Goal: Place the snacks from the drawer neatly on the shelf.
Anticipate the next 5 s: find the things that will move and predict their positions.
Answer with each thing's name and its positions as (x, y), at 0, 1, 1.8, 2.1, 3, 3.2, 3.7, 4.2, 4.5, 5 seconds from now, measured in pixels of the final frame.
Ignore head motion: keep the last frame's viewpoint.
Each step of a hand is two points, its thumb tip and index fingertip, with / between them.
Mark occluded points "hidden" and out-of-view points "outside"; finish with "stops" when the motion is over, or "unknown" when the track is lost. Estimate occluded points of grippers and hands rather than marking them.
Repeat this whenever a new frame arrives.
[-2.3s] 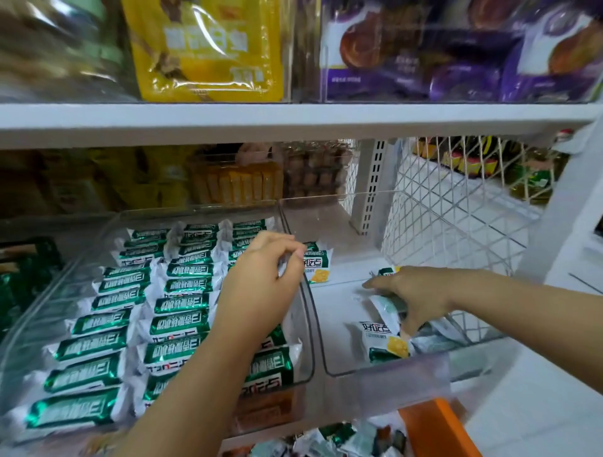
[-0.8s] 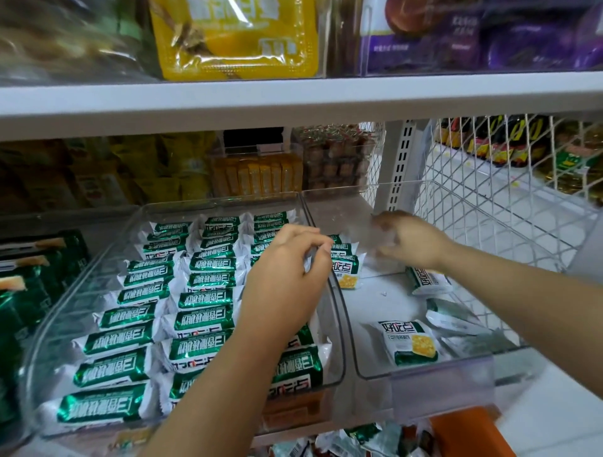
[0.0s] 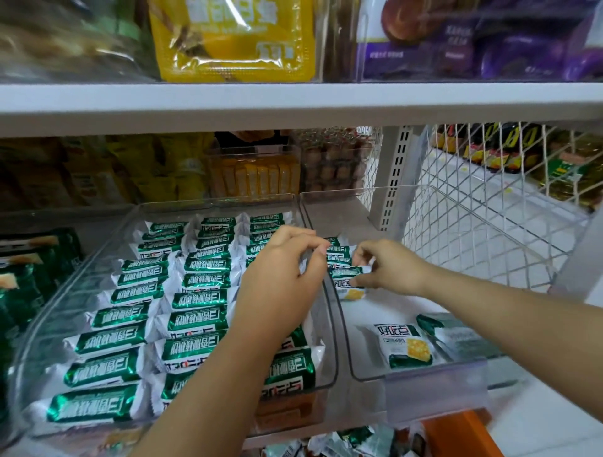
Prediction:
green and white biscuit packet: (349, 282) (470, 291) (470, 291) (470, 291) (470, 291) (470, 291) hidden hidden hidden hidden
green and white biscuit packet: (402, 345) (403, 337) (404, 228) (394, 230) (447, 240) (437, 239) (353, 286) (365, 287) hidden hidden
green and white biscuit packet: (445, 327) (516, 314) (532, 233) (551, 236) (480, 259) (451, 271) (349, 303) (334, 314) stops
green and white biscuit packet: (468, 346) (468, 346) (468, 346) (468, 346) (468, 346) (468, 346) (468, 346) (468, 346) (468, 346) (452, 338)
left hand: (321, 242)/(333, 242) (405, 353)/(391, 314) (402, 227)/(385, 205) (391, 206)/(369, 210) (475, 278)/(445, 207) (437, 259)/(422, 218) (335, 254)/(352, 241) (350, 260)/(365, 246) (465, 307)/(472, 300) (457, 363)/(456, 326)
right hand: (349, 284)/(355, 269) (468, 303)/(448, 291) (481, 215)/(466, 215) (493, 208)/(508, 193) (477, 265)/(456, 218) (442, 282)/(433, 235) (357, 312)/(343, 267) (405, 288)/(395, 252) (534, 352)/(507, 333) (559, 360)/(518, 341)

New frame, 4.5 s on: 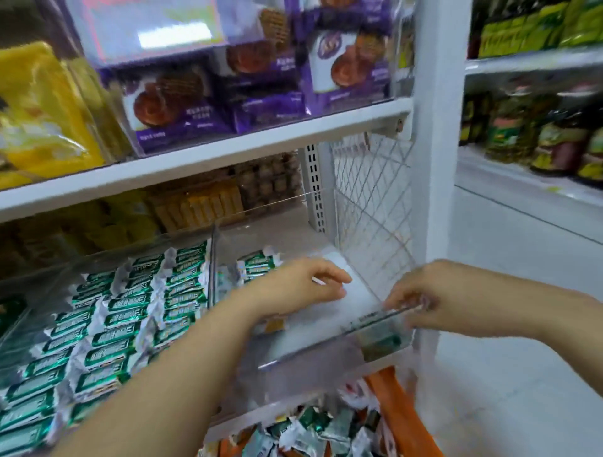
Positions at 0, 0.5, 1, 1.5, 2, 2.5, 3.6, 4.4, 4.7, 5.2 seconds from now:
green and white biscuit packet: (379, 333) (363, 319) (343, 298) (334, 306) (308, 332) (283, 320) (276, 329) stops
left hand: (343, 292)/(352, 285) (365, 340)/(368, 307) (339, 290)/(363, 260) (347, 303)/(353, 282) (319, 325)/(337, 298) (273, 320)/(287, 301) (259, 376)/(267, 351) outside/(202, 454) outside/(238, 456) outside
right hand: (390, 319)/(377, 307) (408, 322)/(385, 312) (401, 316)/(384, 310) (401, 316)/(384, 309) (394, 318)/(382, 312) (392, 323)/(381, 314) (352, 398)/(347, 393) outside/(333, 421) outside/(315, 455) outside

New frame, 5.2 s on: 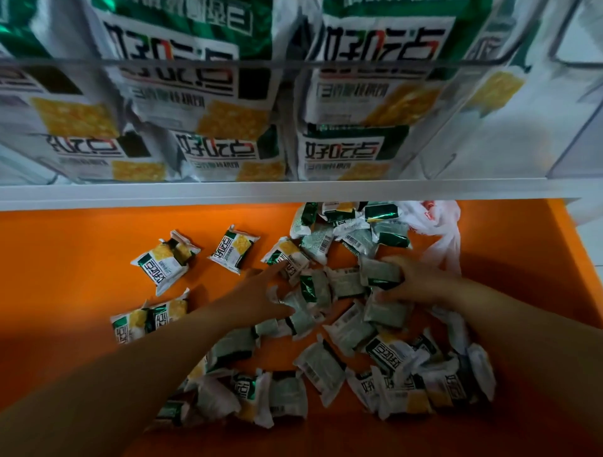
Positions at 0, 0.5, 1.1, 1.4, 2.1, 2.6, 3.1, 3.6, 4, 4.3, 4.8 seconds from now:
bunch of green and white biscuit packets: (334, 297) (325, 288) (323, 290) (321, 296) (326, 298) (356, 301) hidden hidden outside hidden hidden
left hand: (295, 309)/(287, 255) (315, 298)/(287, 247) (311, 317)/(297, 245) (316, 322)/(297, 249) (324, 324)/(309, 256) (349, 335)/(335, 259) unknown
right hand: (375, 298)/(371, 272) (333, 311)/(342, 254) (323, 325)/(341, 257) (319, 332)/(329, 274) (329, 328)/(325, 267) (363, 348)/(345, 258) unknown

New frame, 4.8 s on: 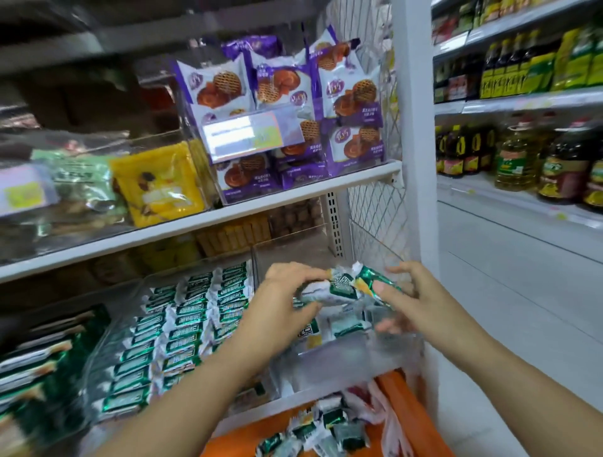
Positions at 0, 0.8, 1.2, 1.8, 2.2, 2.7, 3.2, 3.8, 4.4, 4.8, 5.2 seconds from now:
green and white biscuit packet: (327, 292) (360, 320) (361, 313) (375, 312) (357, 279) (319, 296) (287, 336) (289, 335) hidden hidden hidden
green and white biscuit packet: (374, 284) (398, 289) (383, 292) (376, 285) (354, 301) (325, 311) (303, 345) (307, 342) (307, 342) (307, 342) hidden
green and white biscuit packet: hidden hidden hidden hidden hidden hidden hidden (336, 303) (312, 290) (328, 295) (301, 341)
left hand: (319, 303)/(333, 275) (340, 325)/(358, 305) (351, 309)/(351, 292) (374, 283)/(356, 271) (354, 310)/(347, 285) (267, 321)/(273, 305) (267, 327)/(271, 305) (268, 325)/(272, 306) (310, 292)/(312, 271) (281, 287)/(283, 286) (282, 310)/(285, 300)
right hand: (370, 284)/(376, 270) (401, 274)/(394, 287) (383, 296)/(378, 285) (372, 294)/(362, 282) (353, 318)/(362, 266) (328, 322)/(310, 286) (297, 353)/(281, 339) (351, 311)/(340, 294) (315, 274)/(309, 288) (335, 301)/(321, 280) (307, 344)/(298, 328)

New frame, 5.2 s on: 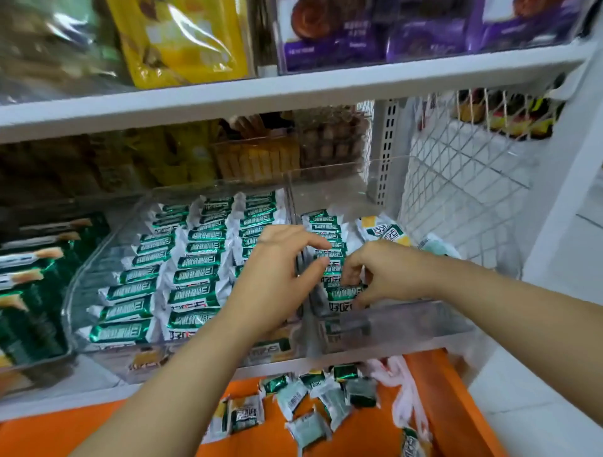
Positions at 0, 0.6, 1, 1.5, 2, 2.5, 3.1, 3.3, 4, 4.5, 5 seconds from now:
green and white biscuit packet: (343, 298) (335, 308) (336, 308) (345, 325) stops
green and white biscuit packet: (438, 298) (438, 298) (438, 298) (438, 298) (443, 293) (468, 245) (569, 277) (578, 273) (568, 274) (522, 283) (475, 275)
green and white biscuit packet: (438, 248) (438, 248) (438, 248) (438, 248) (438, 248) (438, 248) (443, 257) (440, 260) (494, 239) (464, 249) (435, 258)
left hand: (329, 257)/(333, 244) (325, 255)/(328, 243) (326, 258)/(331, 244) (370, 238)/(376, 224) (447, 302)/(435, 292) (431, 250)/(448, 241) (446, 254)/(429, 226) (441, 268)/(435, 241) (481, 229)/(486, 221) (463, 251)/(464, 240) (416, 261)/(428, 247)
right hand: (348, 301)/(336, 281) (342, 304)/(350, 267) (340, 303)/(343, 289) (479, 251)/(466, 235) (520, 297)/(481, 281) (532, 233)/(511, 240) (549, 272)/(551, 258) (552, 269)/(558, 254) (562, 287)/(521, 253) (515, 285)/(482, 251) (469, 273)/(462, 261)

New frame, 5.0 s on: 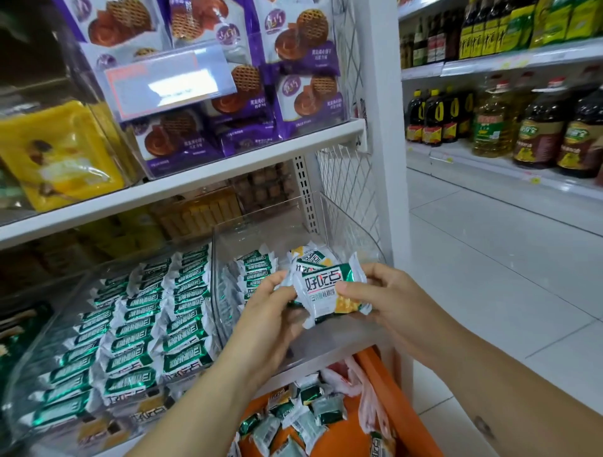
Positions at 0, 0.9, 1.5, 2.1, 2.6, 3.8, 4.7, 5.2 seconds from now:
green and white biscuit packet: (330, 288) (268, 282) (297, 243) (287, 252) (289, 258) (289, 258) (289, 258) hidden
green and white biscuit packet: (300, 283) (256, 272) (297, 235) (286, 238) (288, 247) (285, 245) (285, 245) hidden
green and white biscuit packet: (313, 257) (313, 257) (313, 257) (313, 257) (313, 257) (323, 262) (415, 276) (395, 252)
green and white biscuit packet: hidden hidden hidden (346, 303) (346, 303) (346, 303) (362, 302) (339, 249)
left hand: (300, 285)/(310, 272) (278, 303)/(272, 254) (224, 256)/(227, 251) (211, 256)/(216, 254) (213, 257)/(218, 255) (218, 255)/(224, 252) (367, 321)/(363, 290) (332, 243)/(352, 247)
right hand: (332, 287)/(333, 277) (274, 310)/(262, 267) (305, 250)/(290, 226) (300, 255)/(285, 230) (293, 258)/(278, 243) (313, 273)/(315, 255) (404, 265)/(417, 264) (396, 255)/(392, 246)

